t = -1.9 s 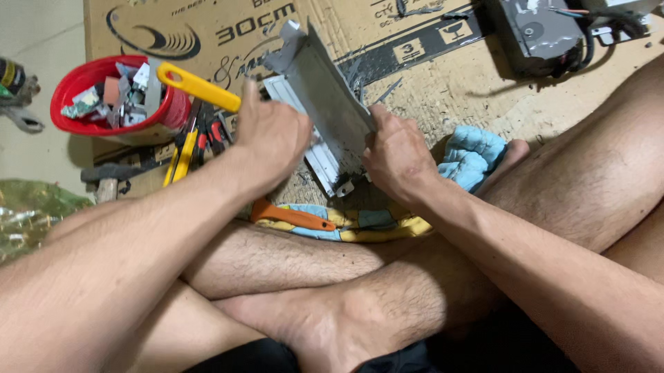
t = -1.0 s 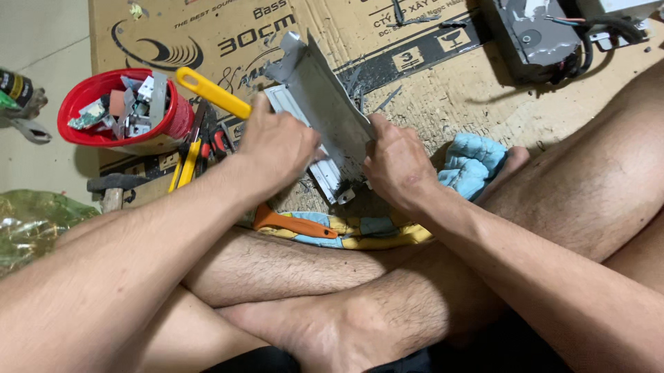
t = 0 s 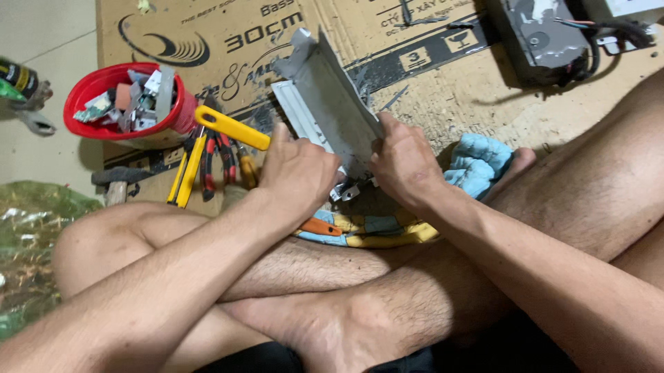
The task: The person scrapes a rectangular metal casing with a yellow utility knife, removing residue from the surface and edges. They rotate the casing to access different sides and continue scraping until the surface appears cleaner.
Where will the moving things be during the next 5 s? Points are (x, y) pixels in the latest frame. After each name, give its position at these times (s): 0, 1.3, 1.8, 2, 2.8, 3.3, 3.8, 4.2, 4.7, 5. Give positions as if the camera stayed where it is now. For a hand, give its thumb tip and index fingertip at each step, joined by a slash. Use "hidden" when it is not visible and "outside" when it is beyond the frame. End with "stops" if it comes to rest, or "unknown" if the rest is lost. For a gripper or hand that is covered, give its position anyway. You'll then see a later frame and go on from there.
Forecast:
rectangular grey metal casing: (328, 114) (343, 104) (395, 113) (403, 105) (402, 109) stops
yellow-handled knife: (269, 143) (229, 183) (320, 139) hidden hidden hidden (338, 154) (336, 154) (334, 154) hidden
left hand: (337, 180)/(325, 178) (283, 171)/(292, 166) (319, 152)/(320, 156) (320, 142)/(319, 151) (329, 166)/(328, 165) (338, 181)/(339, 174) (353, 183)/(342, 175) (337, 190)/(332, 186) (322, 184)/(323, 180) (321, 181)/(321, 180)
right hand: (375, 157)/(373, 132) (361, 97)/(369, 124) (384, 139)/(382, 148) (385, 143)/(385, 153) (379, 148)/(384, 167) (373, 146)/(373, 166) (370, 151)/(380, 167) (377, 152)/(380, 165) (379, 151)/(384, 164) (375, 150)/(377, 164)

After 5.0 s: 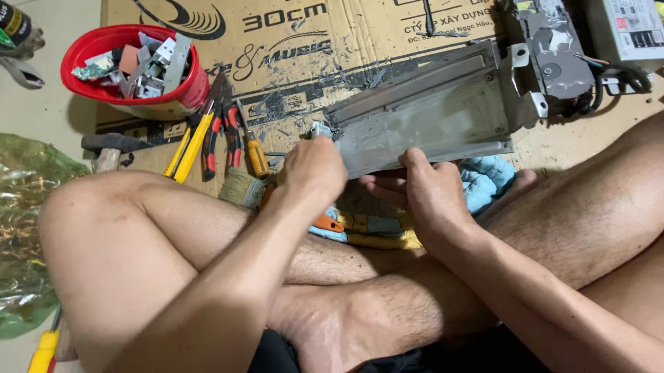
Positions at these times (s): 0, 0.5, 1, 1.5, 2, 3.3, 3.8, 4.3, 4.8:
rectangular grey metal casing: (421, 114) (421, 112) (422, 111) (429, 109) (426, 113) (422, 121) (425, 126) (424, 106) (400, 109)
yellow-handled knife: hidden hidden hidden hidden hidden hidden (364, 172) (342, 136) (248, 143)
left hand: (334, 176)/(331, 175) (343, 162)/(343, 160) (334, 145)/(342, 147) (329, 147)/(332, 148) (369, 138)/(374, 144) (366, 147)/(365, 157) (384, 134)/(380, 150) (341, 145)/(339, 152) (334, 154)/(308, 172)
right hand: (395, 152)/(390, 167) (392, 153)/(390, 168) (391, 152)/(387, 165) (395, 151)/(389, 167) (390, 156)/(387, 178) (397, 153)/(397, 165) (404, 154)/(410, 167) (409, 143)/(433, 145) (423, 124)/(431, 110)

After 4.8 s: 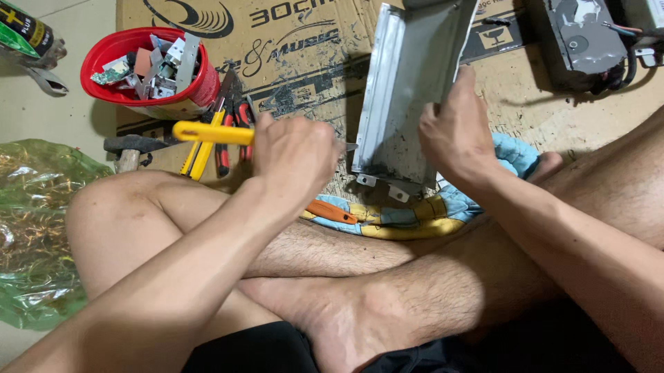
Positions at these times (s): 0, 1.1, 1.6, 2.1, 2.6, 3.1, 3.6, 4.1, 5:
rectangular grey metal casing: (411, 93) (414, 92) (396, 118) (394, 129) (361, 168) (363, 160) (361, 156) stops
yellow-handled knife: (257, 137) (263, 155) (307, 121) (315, 135) hidden hidden hidden hidden hidden
left hand: (344, 144)/(318, 163) (350, 157)/(319, 167) (306, 125)/(303, 135) (307, 142)/(314, 154) (358, 104)/(351, 110) (376, 116)/(376, 117) (376, 124)/(377, 125) (377, 127)/(378, 129) (377, 121)/(379, 126)
right hand: (437, 108)/(445, 93) (438, 104)/(457, 81) (379, 122)/(383, 125) (389, 82)/(403, 90) (385, 152)/(390, 167) (383, 153)/(394, 154) (383, 152)/(391, 153) (380, 151)/(385, 150) (386, 153)/(392, 156)

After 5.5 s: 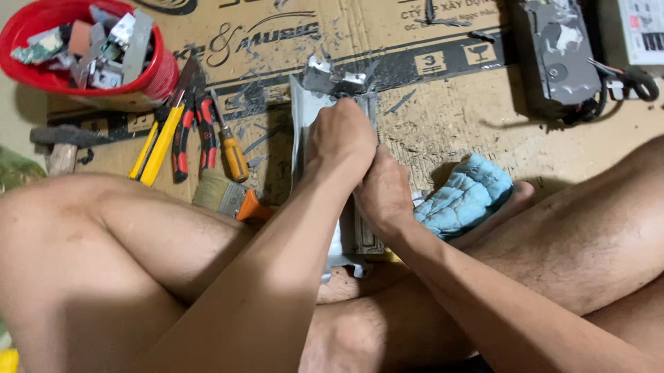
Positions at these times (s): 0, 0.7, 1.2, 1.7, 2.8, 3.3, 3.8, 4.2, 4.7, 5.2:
yellow-handled knife: hidden hidden hidden hidden (346, 190) (350, 183) (352, 172) (347, 181) (345, 162) (344, 163)
left hand: (356, 131)/(357, 135) (357, 130)/(358, 136) (359, 131)/(360, 139) (359, 118)/(358, 128) (364, 119)/(359, 133) (367, 126)/(363, 140) (380, 117)/(365, 127) (359, 110)/(357, 119) (354, 120)/(360, 139) (352, 118)/(357, 135)
right hand: (359, 169)/(369, 169) (354, 165)/(357, 160) (349, 171)/(342, 163) (351, 164)/(347, 161) (359, 172)/(349, 164) (355, 167)/(347, 162) (353, 160)/(349, 160) (353, 166)/(349, 165) (353, 158)/(359, 165) (351, 155)/(356, 163)

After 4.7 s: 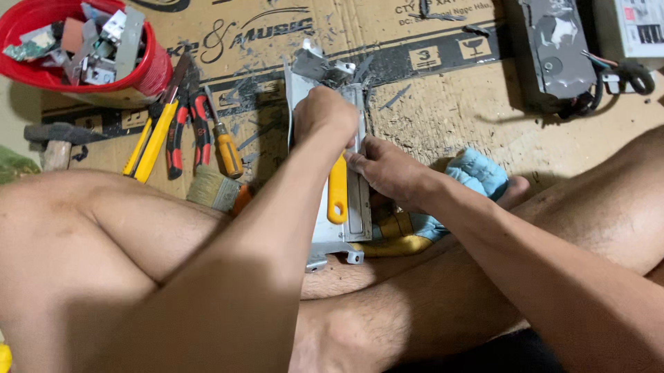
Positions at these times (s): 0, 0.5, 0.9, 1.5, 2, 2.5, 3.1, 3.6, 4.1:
rectangular grey metal casing: (329, 157) (328, 159) (326, 159) (330, 163) (363, 149) (400, 80) (423, 84) (426, 138) (423, 135)
yellow-handled knife: (338, 159) (338, 160) (335, 151) (336, 176) (214, 166) (243, 181) (284, 171) stops
orange-handled paintbrush: (243, 199) (243, 199) (243, 199) (243, 199) (243, 199) (243, 199) (242, 187) (318, 112) (340, 98)
left hand: (346, 116)/(353, 135) (345, 114)/(349, 131) (345, 119)/(348, 130) (355, 121)/(355, 141) (220, 113)/(237, 134) (226, 187)/(231, 178) (243, 213)/(259, 181) (346, 138)/(332, 129) (355, 114)/(360, 126)
right hand: (347, 154)/(352, 161) (344, 151)/(350, 159) (346, 149)/(353, 161) (345, 159)/(346, 159) (400, 139)/(394, 160) (607, 48)/(459, 68) (500, 99)/(503, 102) (506, 123)/(509, 109) (512, 119)/(517, 115)

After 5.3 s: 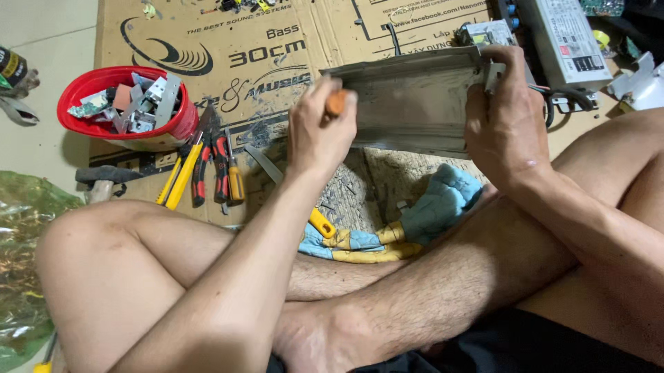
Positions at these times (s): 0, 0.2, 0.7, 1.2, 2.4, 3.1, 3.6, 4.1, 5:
rectangular grey metal casing: (407, 104) (407, 103) (407, 102) (414, 107) (394, 117) (408, 81) (385, 69) (390, 74) (363, 80)
yellow-handled knife: (290, 192) (290, 192) (290, 192) (290, 192) (292, 192) (335, 151) hidden hidden (333, 176)
orange-handled paintbrush: (334, 105) (361, 110) (369, 155) (364, 128) (207, 200) stops
left hand: (351, 95)/(340, 83) (372, 109)/(368, 101) (361, 171)/(368, 160) (352, 144)/(368, 118) (308, 185)/(266, 164) (328, 162)/(330, 175) (334, 182)/(332, 192) (332, 171)/(327, 181) (322, 205)/(320, 208)
right hand: (486, 90)/(484, 58) (483, 88)/(483, 57) (487, 93)/(488, 52) (485, 98)/(494, 71) (368, 140)/(382, 182) (381, 140)/(399, 126) (386, 142)/(388, 129) (386, 144)/(392, 126) (377, 150)/(376, 143)

